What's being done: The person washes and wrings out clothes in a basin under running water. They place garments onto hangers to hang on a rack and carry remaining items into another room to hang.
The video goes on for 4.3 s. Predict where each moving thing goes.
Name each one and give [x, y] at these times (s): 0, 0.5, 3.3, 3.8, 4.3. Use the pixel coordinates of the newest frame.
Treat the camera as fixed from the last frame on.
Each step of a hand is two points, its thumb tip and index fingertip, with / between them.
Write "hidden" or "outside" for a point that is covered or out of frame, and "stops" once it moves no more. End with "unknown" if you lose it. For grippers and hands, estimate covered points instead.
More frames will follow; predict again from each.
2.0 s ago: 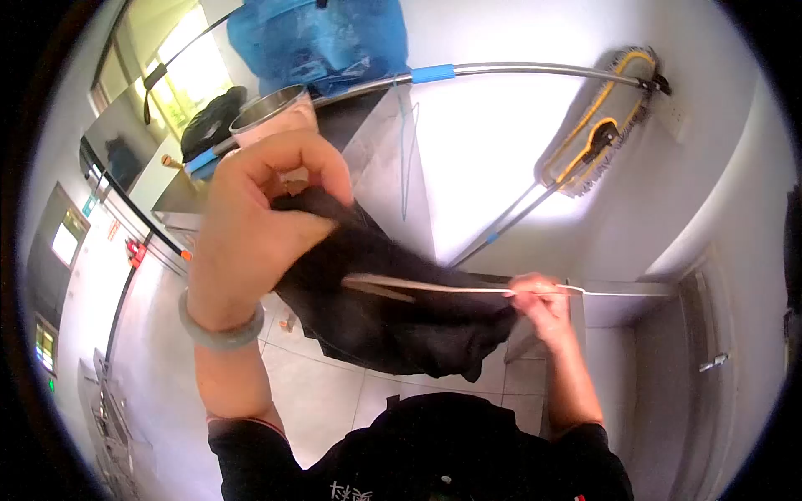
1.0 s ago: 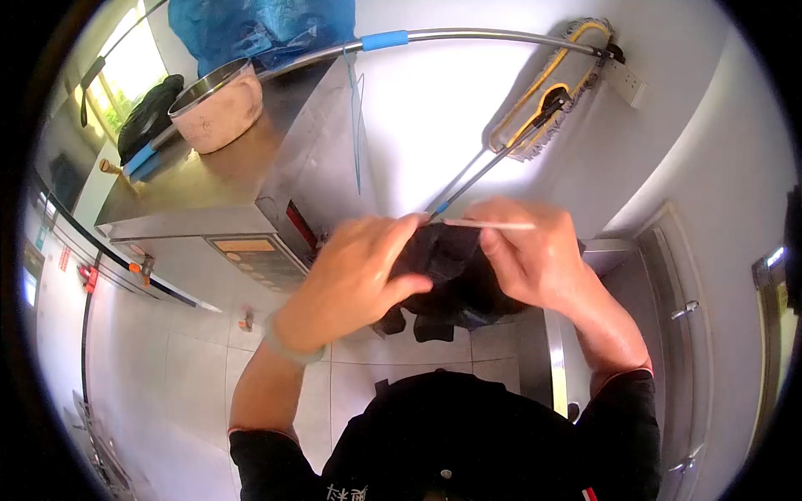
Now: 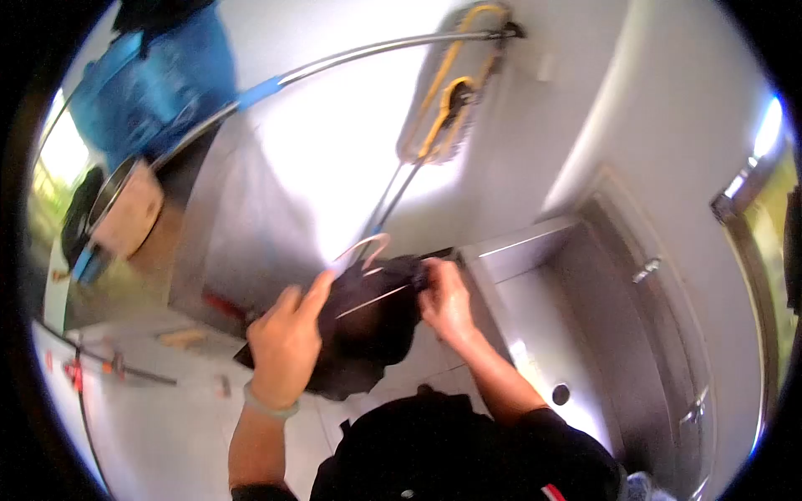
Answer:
black trousers: [363, 326] [357, 308] [374, 209] stops
pale pink hanger: [366, 266] [351, 255] hidden hidden hidden
left hand: [304, 309]/[327, 271] [311, 284]/[320, 263] unknown
right hand: [428, 288]/[430, 263] [446, 267]/[447, 237] unknown

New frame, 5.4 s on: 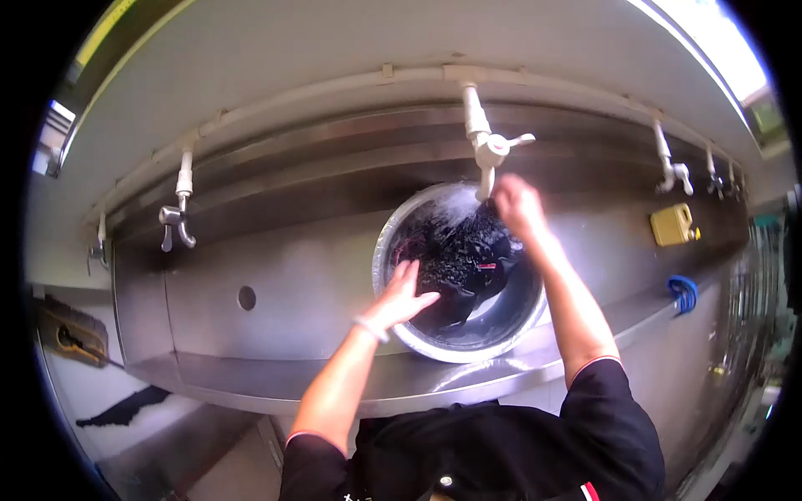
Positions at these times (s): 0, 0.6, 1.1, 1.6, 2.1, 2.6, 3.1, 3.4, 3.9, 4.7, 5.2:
black polo shirt with red trim: [457, 266] [465, 260] [452, 286] [448, 268] [437, 290] [457, 277] [446, 260] [430, 272] [449, 259] [488, 252] [458, 272]
white plastic tap handle: [504, 145] [504, 145] [492, 160] [499, 154] stops
left hand: [434, 301]/[415, 261] [426, 285]/[428, 286] [436, 300]/[437, 296] [439, 295]/[428, 269] [430, 251]/[460, 250] [436, 277]/[430, 271] [440, 290]/[431, 287] [418, 254]/[441, 260] [429, 266]/[431, 258] [432, 280]/[430, 263] [469, 325]/[422, 234]
right hand: [496, 200]/[493, 193] [505, 206]/[507, 196] [493, 223]/[499, 184] [468, 299]/[464, 269] [436, 332]/[430, 306] [466, 240]/[464, 224] [459, 277]/[454, 265] [432, 303]/[428, 286] [475, 242]/[479, 229] [479, 273]/[472, 257] [475, 288]/[476, 253]

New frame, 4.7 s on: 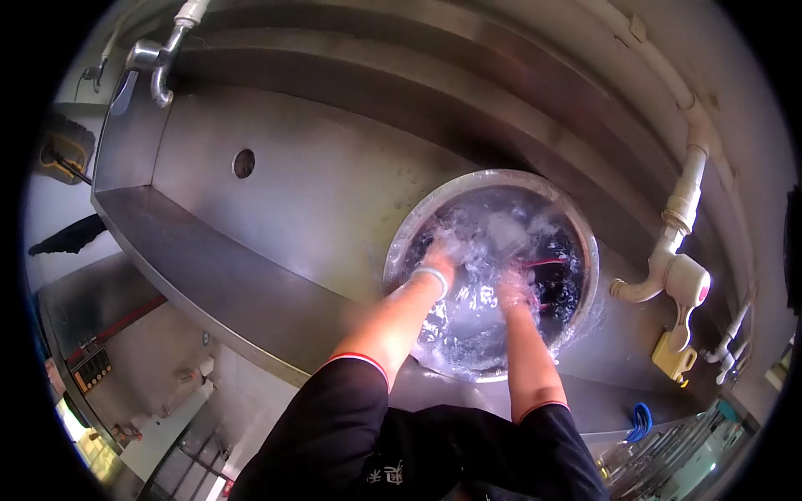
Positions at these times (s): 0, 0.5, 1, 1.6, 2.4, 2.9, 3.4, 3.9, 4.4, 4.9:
black polo shirt with red trim: [526, 269] [515, 376] [466, 397] [457, 442] [483, 364] [508, 391] [488, 444] [471, 419] [504, 455] [479, 435]
left hand: [455, 261]/[464, 240] [484, 410]/[519, 291] [492, 430]/[511, 398] [512, 444]/[529, 425] [493, 376]/[497, 370] [513, 415]/[530, 391] [439, 392]/[480, 320] [496, 431]/[507, 390] [492, 424]/[525, 424] [500, 450]/[518, 408]
right hand: [503, 281]/[507, 259] [530, 407]/[567, 378] [586, 381]/[581, 339] [509, 415]/[541, 387] [559, 344]/[523, 282] [589, 377]/[571, 323] [584, 432]/[586, 433] [529, 347]/[549, 330] [605, 448]/[595, 419] [539, 372]/[536, 351]

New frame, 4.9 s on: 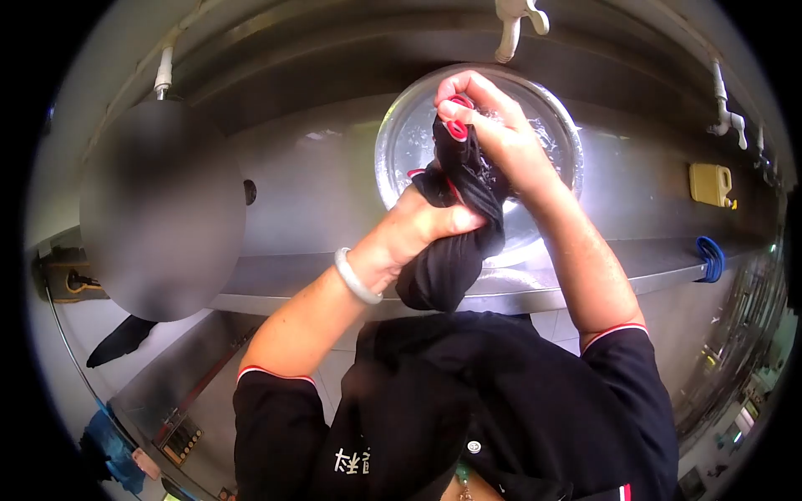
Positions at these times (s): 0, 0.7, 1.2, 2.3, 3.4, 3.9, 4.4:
large steel basin: [479, 165] [479, 165] [481, 165] [474, 177] [292, 93] [196, 384] [259, 493]
black polo shirt with red trim: [457, 213] [401, 201] [275, 265] [274, 315] [302, 429] [330, 484] outside
left hand: [481, 213]/[489, 183] [408, 197]/[396, 189] [245, 269]/[259, 239] [247, 315]/[252, 276] [288, 439]/[292, 414] [321, 488]/[322, 478] outside/[357, 500]
right hand: [446, 112]/[441, 107] [425, 141]/[433, 138] [394, 219]/[401, 176] [543, 218]/[508, 181] [581, 176]/[520, 84] [290, 442]/[244, 397] [250, 491]/[251, 489]

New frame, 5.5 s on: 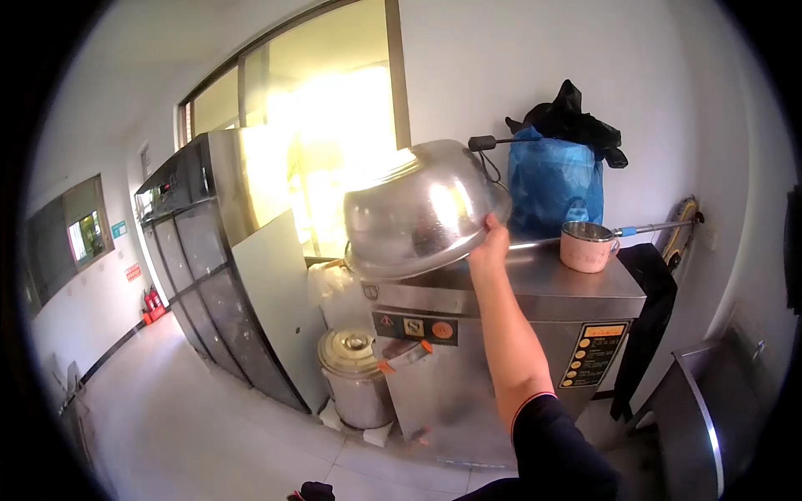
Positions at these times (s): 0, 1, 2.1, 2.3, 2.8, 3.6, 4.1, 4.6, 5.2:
large steel basin: [424, 210] [439, 224] [454, 218] stops
black polo shirt with red trim: [313, 492] [318, 457] [556, 423] [606, 425] [619, 445] [644, 420] [667, 393] [654, 397] [649, 383]
blue wire hanger: hidden hidden hidden hidden hidden [601, 276] [601, 276] [601, 276] [625, 274]
left hand: [301, 500]/outside [308, 452]/[319, 457] [497, 413]/[495, 407] [533, 436]/[503, 415] [602, 440]/[609, 411] [663, 391]/[669, 378] [617, 403]/[616, 395] [648, 386]/[649, 384] [642, 374]/[630, 368]
right hand: [488, 212]/[483, 208] [494, 234]/[506, 240] [614, 404]/[611, 399] [635, 399]/[630, 397] [639, 408]/[644, 409] [638, 452]/[639, 442] [698, 364]/[698, 366] [657, 333]/[653, 322] [633, 249]/[628, 248]

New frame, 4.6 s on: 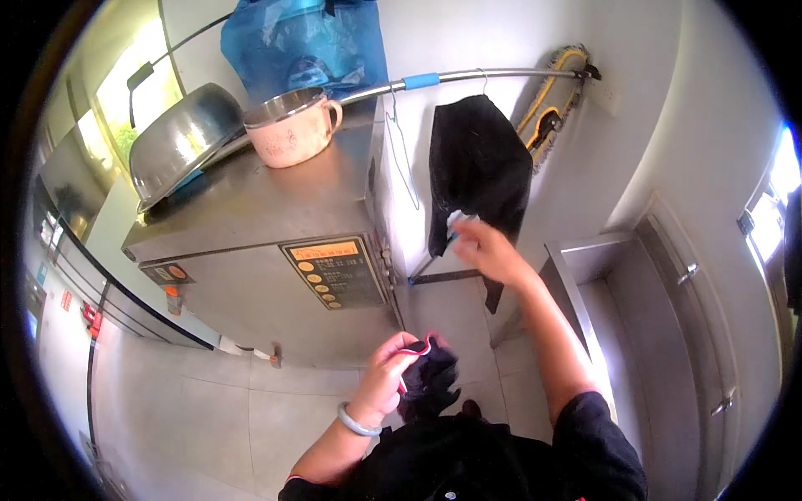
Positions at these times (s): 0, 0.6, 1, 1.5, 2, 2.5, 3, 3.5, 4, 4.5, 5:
black polo shirt with red trim: [426, 373] [383, 367] [393, 341] [452, 314] [483, 315] [493, 307] [497, 317] [442, 329] [480, 299] [472, 306] [513, 320]
blue wire hanger: [401, 148] [432, 144] [496, 221] [499, 336] [539, 327] [579, 285] [496, 302] [453, 323] [432, 303] [426, 311] [485, 304]
left hand: [415, 353]/[419, 350] [352, 356]/[342, 337] [352, 324]/[352, 310] [442, 293]/[433, 286] [504, 372]/[495, 339] [416, 337]/[410, 298] [480, 309]/[470, 307] [468, 315]/[453, 314] [409, 317]/[417, 298] [435, 308]/[425, 301] [460, 310]/[459, 297]
right hand: [456, 251]/[456, 229] [421, 110]/[417, 109] [519, 231]/[510, 215] [531, 327]/[520, 313] [520, 313]/[520, 315] [553, 286]/[552, 279] [553, 276]/[524, 237] [454, 324]/[446, 324] [523, 265]/[524, 262] [539, 322]/[531, 308] [535, 314]/[531, 304]

